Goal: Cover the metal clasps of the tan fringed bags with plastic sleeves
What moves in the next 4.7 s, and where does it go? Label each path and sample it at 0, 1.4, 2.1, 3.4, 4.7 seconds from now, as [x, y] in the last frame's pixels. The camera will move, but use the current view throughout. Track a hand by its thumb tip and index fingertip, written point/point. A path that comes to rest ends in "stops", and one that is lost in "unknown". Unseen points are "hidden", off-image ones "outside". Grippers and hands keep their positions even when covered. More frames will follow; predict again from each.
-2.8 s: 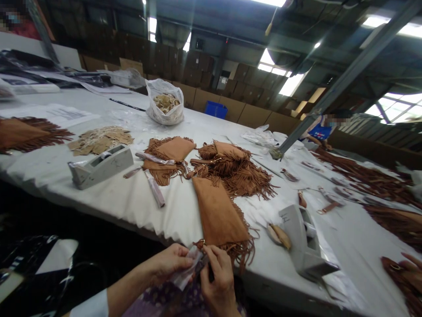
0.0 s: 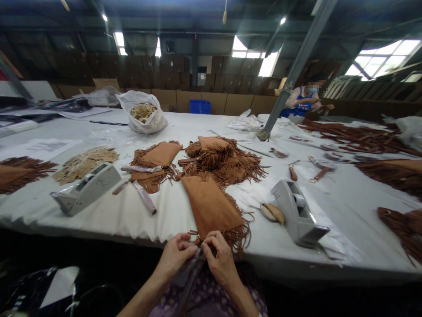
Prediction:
long clear plastic sleeve: [192, 277] [194, 278] [200, 278] [193, 280] [183, 293]
short clear plastic sleeve: [181, 275] hidden [191, 251] [187, 249] [185, 271]
left hand: [199, 247]/[192, 237] [200, 238]/[198, 225] [196, 233]/[197, 221] [196, 241]/[190, 249] [195, 249]/[193, 248]
right hand: [205, 243]/[204, 248] [209, 238]/[201, 241] [212, 235]/[209, 230] [202, 245]/[201, 263] [199, 261]/[195, 270]

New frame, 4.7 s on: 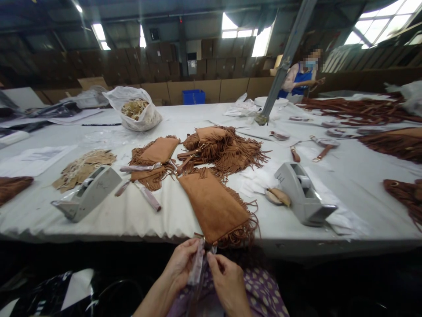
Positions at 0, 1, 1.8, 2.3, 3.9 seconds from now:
short clear plastic sleeve: [196, 262] [198, 254] [195, 246] [195, 245] [200, 246]
left hand: [204, 241]/[202, 240] [202, 237]/[200, 243] [199, 244]/[202, 247] [198, 246]/[200, 244] [201, 243]/[200, 255]
right hand: [209, 252]/[206, 261] [201, 248]/[200, 262] [198, 241]/[198, 252] [195, 240]/[197, 253] [199, 238]/[204, 248]

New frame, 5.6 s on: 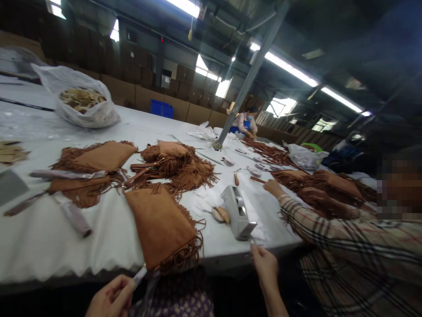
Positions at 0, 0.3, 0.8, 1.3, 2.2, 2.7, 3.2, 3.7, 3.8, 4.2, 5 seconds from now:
long clear plastic sleeve: [149, 295] [149, 295] [149, 295] [149, 295] [149, 295] [149, 295] [149, 295] [149, 295] [149, 295] outside [69, 246]
short clear plastic sleeve: hidden [142, 270] [142, 268] [142, 269] [141, 268] [140, 271] [141, 271] [155, 272] [155, 272] hidden hidden
piece of clear tape: [253, 241] [175, 272] [140, 274] [141, 272] hidden hidden hidden hidden hidden hidden hidden
right hand: [251, 240]/[249, 246] [180, 271]/[178, 275] [140, 271]/[137, 281] [140, 268]/[140, 286] [148, 275]/[156, 264] [142, 281]/[159, 249] [145, 268]/[150, 251] [180, 227]/[185, 218] [181, 227]/[185, 218] [166, 252]/[169, 238] unknown

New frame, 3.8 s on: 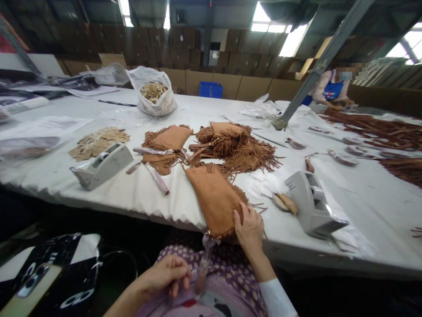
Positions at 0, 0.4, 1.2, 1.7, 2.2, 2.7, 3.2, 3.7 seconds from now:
tan fringed bag: [218, 201] [210, 209] [213, 201] [160, 125] [160, 133] stops
tan fringed bag: hidden hidden [237, 121] [237, 121] [223, 131] [224, 137] [201, 193] [201, 191]
long clear plastic sleeve: [205, 260] [199, 274] [157, 204] [138, 174] [143, 161] stops
left hand: [191, 266]/[190, 276] [192, 221]/[191, 217] [206, 203]/[205, 190] [156, 122]/[151, 114] [211, 152]/[200, 135] [201, 144]/[203, 141] [226, 211]/[229, 195] [178, 222]/[178, 205]
right hand: [237, 211]/[240, 203] [224, 229]/[226, 218] unknown

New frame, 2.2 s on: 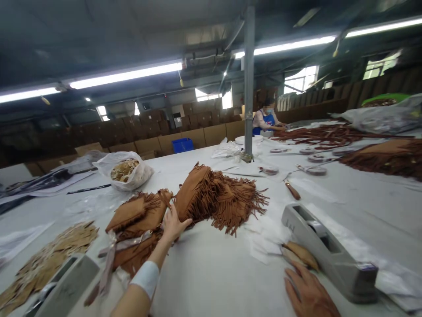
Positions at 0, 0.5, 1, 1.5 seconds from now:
tan fringed bag: [194, 192] [195, 200] [188, 299] [187, 295]
left hand: [189, 219]/[173, 203] [173, 218]/[176, 211] outside/[225, 285] outside
right hand: [289, 283]/[284, 273] [294, 284]/[286, 275] [290, 285]/[283, 274] outside

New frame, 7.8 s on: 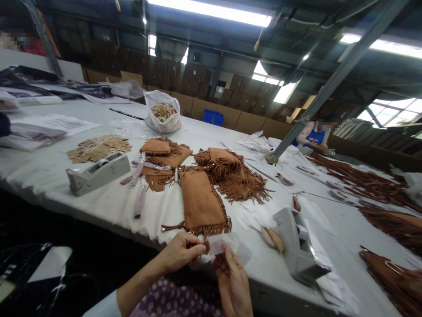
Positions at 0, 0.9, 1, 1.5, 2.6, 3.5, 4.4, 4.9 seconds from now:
long clear plastic sleeve: [229, 247] [228, 248] [229, 248] [222, 263] [195, 273] [140, 269] [165, 252] [165, 251]
left hand: [206, 246]/[203, 259] [201, 259]/[211, 233] [203, 258]/[211, 244] [191, 265]/[198, 250] [187, 233]/[191, 233] [160, 247]/[159, 257] [167, 249]/[166, 261] [171, 233]/[170, 246]
right hand: [226, 247]/[224, 245] [224, 246]/[220, 244] [224, 247]/[220, 244] [198, 255]/[196, 253] [197, 246]/[195, 240] [185, 245]/[181, 250] [173, 235]/[173, 249] [175, 245]/[173, 249]

